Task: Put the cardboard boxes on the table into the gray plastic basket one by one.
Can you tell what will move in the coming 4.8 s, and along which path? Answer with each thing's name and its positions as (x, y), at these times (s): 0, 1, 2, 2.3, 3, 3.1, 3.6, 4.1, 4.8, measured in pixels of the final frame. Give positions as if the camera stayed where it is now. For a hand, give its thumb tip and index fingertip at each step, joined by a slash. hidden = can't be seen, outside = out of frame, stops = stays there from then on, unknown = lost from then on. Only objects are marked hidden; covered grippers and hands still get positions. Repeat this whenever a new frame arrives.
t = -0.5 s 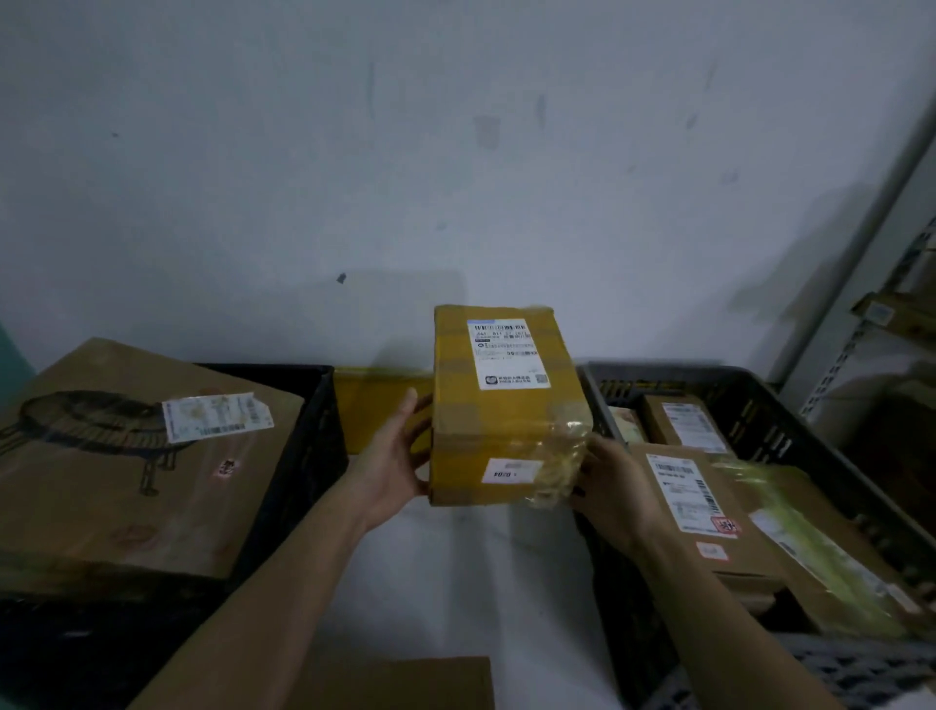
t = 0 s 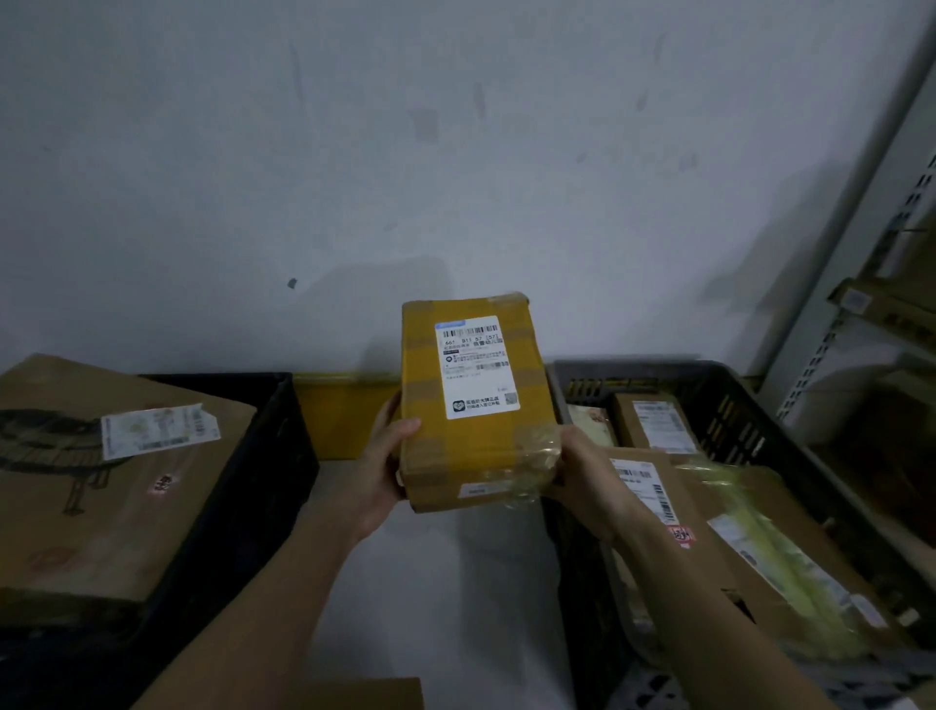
yellow taped box with white label: (477, 400) (683, 339) (644, 391) (652, 384) (651, 410) stops
brown cardboard box with clear tape: (363, 697) (363, 697) (363, 697) (363, 697) (363, 697) outside (295, 701) (349, 561) (415, 492)
left hand: (431, 421)/(417, 392) (701, 392)/(631, 357) (592, 458)/(567, 429) (590, 444)/(547, 428) (156, 700)/(152, 681) outside (213, 672)/(192, 644) (269, 622)/(234, 597) (408, 533)/(351, 482)
right hand: (538, 426)/(527, 433) (724, 366)/(729, 365) (701, 370)/(703, 367) (679, 361)/(680, 342) (354, 632)/(367, 615) (352, 670)/(376, 639) (383, 670)/(400, 634) (493, 565)/(516, 521) (482, 581)/(558, 483)

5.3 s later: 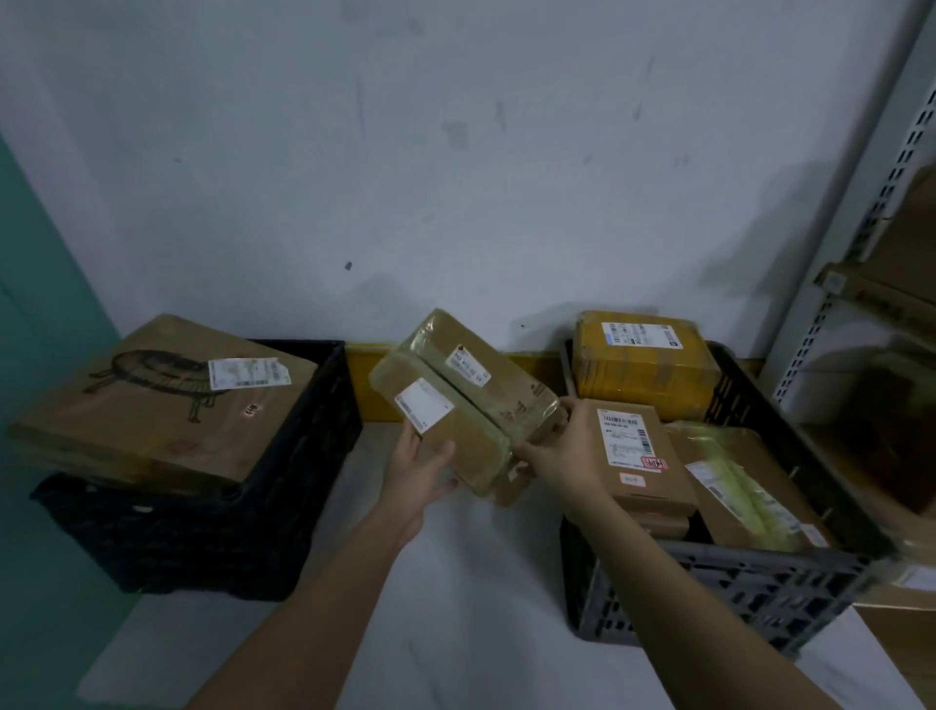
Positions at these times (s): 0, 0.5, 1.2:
brown cardboard box with clear tape: (468, 403) (471, 367) (746, 354)
left hand: (456, 440)/(433, 403) (473, 434)/(413, 371) (625, 411)/(602, 385)
right hand: (503, 445)/(548, 401) (492, 431)/(540, 388) (838, 401)/(855, 399)

